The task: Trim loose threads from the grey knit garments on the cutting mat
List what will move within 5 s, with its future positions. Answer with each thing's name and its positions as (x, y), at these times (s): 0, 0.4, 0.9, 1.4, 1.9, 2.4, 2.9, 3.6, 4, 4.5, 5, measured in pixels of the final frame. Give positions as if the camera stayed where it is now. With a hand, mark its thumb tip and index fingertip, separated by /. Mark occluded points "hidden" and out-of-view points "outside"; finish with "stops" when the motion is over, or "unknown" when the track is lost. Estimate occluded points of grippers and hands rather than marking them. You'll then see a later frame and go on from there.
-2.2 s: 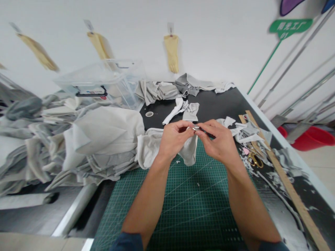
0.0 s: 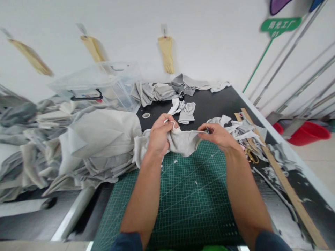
light grey knit garment piece: (183, 142) (186, 146) (196, 142) (191, 147) (188, 153) (186, 147) (185, 149) stops
small black thread snips: (207, 130) (206, 130) (204, 129) (202, 124) (203, 130) (206, 127) (200, 129) (197, 129) stops
left hand: (177, 124)/(173, 123) (176, 128)/(174, 124) (193, 136)/(190, 138) (188, 136)/(190, 135) (192, 130)/(193, 128) (191, 129)/(189, 129) (190, 131)/(189, 129) (187, 128)/(187, 126) stops
right hand: (197, 136)/(198, 134) (195, 138)/(196, 133) (193, 137)/(194, 130) (194, 130)/(196, 125) (190, 136)/(188, 126) (189, 129)/(190, 129) (192, 133)/(194, 125) (193, 133)/(190, 122) (193, 132)/(189, 123) (192, 132)/(187, 125) (193, 131)/(187, 127)

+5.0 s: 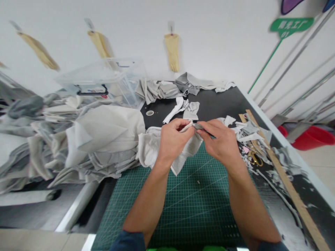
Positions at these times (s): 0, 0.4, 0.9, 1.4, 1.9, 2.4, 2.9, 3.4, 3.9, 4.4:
small black thread snips: (203, 129) (202, 129) (203, 129) (213, 124) (210, 129) (209, 131) (211, 131) (207, 132) stops
left hand: (193, 128)/(194, 126) (193, 128)/(193, 127) (194, 128)/(193, 127) (194, 128)/(192, 126) (197, 132)/(200, 131) (198, 133)/(199, 131) (196, 128)/(195, 126) (197, 128)/(195, 124) (196, 129)/(198, 125) (200, 133)/(190, 110)
right hand: (200, 131)/(193, 126) (200, 130)/(193, 127) (200, 131)/(193, 128) (206, 125)/(206, 122) (197, 130)/(194, 124) (198, 132)/(199, 132) (200, 132)/(199, 128) (199, 136)/(196, 130) (199, 136)/(196, 132) (199, 135)/(196, 134)

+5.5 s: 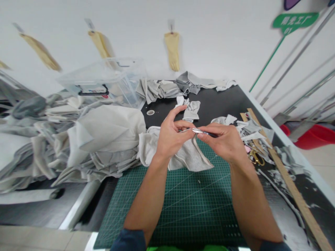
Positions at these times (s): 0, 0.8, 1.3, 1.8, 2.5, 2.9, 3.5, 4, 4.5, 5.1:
light grey knit garment piece: (191, 153) (189, 150) (193, 154) (192, 153) (186, 149) (194, 165) (191, 161) (193, 157) (196, 188) (197, 184)
small black thread snips: (204, 132) (219, 124) (210, 130) (210, 132) (201, 142) (230, 153) (202, 166) (208, 164) (217, 169) (203, 164)
left hand: (199, 132)/(187, 107) (196, 124)/(191, 116) (198, 140)/(194, 135) (190, 136)/(190, 138) (179, 140)/(181, 143) (174, 153)/(172, 152) (172, 153)/(173, 150) (177, 150)/(177, 147) (191, 143)/(191, 144) (191, 143)/(194, 142)
right hand: (197, 134)/(194, 132) (200, 124)/(201, 125) (196, 133)/(199, 136) (205, 131)/(203, 135) (195, 146)/(197, 144) (228, 157)/(229, 156) (194, 175)/(196, 165) (201, 167)/(202, 167) (213, 179)/(211, 178) (201, 166)/(199, 165)

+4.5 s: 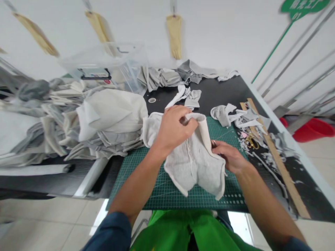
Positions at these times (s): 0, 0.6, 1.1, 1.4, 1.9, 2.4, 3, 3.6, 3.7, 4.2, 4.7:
light grey knit garment piece: (195, 158) (195, 164) (204, 153) (202, 151) (205, 149) stops
small black thread snips: (214, 144) (202, 146) hidden hidden hidden (200, 145) (196, 149) (194, 145) (193, 145) (189, 147) (189, 147)
left hand: (191, 120)/(191, 122) (191, 127)/(194, 127) (191, 143)/(188, 139) (184, 141)/(187, 144) (184, 145)/(185, 146) (183, 147)/(187, 147) (182, 147)/(185, 147) stops
right hand: (210, 152)/(208, 153) (199, 147)/(197, 147) (205, 134)/(202, 130) (203, 135)/(199, 132) (195, 146)/(192, 144) (198, 146)/(197, 143) (191, 150)/(191, 145) (190, 148)/(189, 147) (189, 148)/(189, 148) (187, 148)/(187, 150) (187, 148)/(186, 149)

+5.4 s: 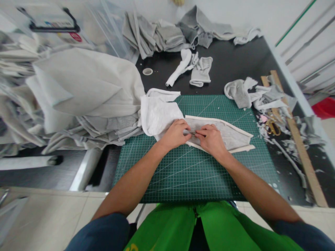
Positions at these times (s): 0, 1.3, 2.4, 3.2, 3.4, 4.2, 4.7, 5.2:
left hand: (189, 135)/(191, 133) (184, 134)/(188, 133) (184, 136)/(187, 136) stops

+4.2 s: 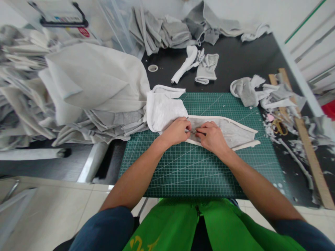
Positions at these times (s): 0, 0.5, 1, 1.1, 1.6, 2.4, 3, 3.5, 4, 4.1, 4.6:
light grey knit garment piece: (220, 133) (220, 133) (220, 133) (220, 133) (220, 133) (220, 133) (219, 140) stops
small black thread snips: (199, 132) (199, 132) (198, 132) (199, 133) (198, 132) (201, 131) (208, 130) (208, 130) (209, 129) (210, 129) (214, 126)
left hand: (187, 132)/(190, 133) (187, 132)/(190, 133) (187, 132)/(189, 133) (187, 132)/(189, 133) (187, 133)/(189, 133) (188, 133)/(191, 131) (192, 125)/(194, 124) (194, 126)/(196, 120) (196, 123)/(198, 123) (196, 123)/(198, 123) (198, 127)/(198, 122)
right hand: (197, 133)/(195, 136) (197, 133)/(195, 136) (197, 133)/(194, 135) (197, 133)/(194, 135) (196, 133)/(194, 135) (197, 133)/(195, 134) (201, 131)/(199, 128) (201, 131)/(199, 128) (202, 131)/(201, 128) (203, 130)/(202, 128) (201, 129)/(203, 123)

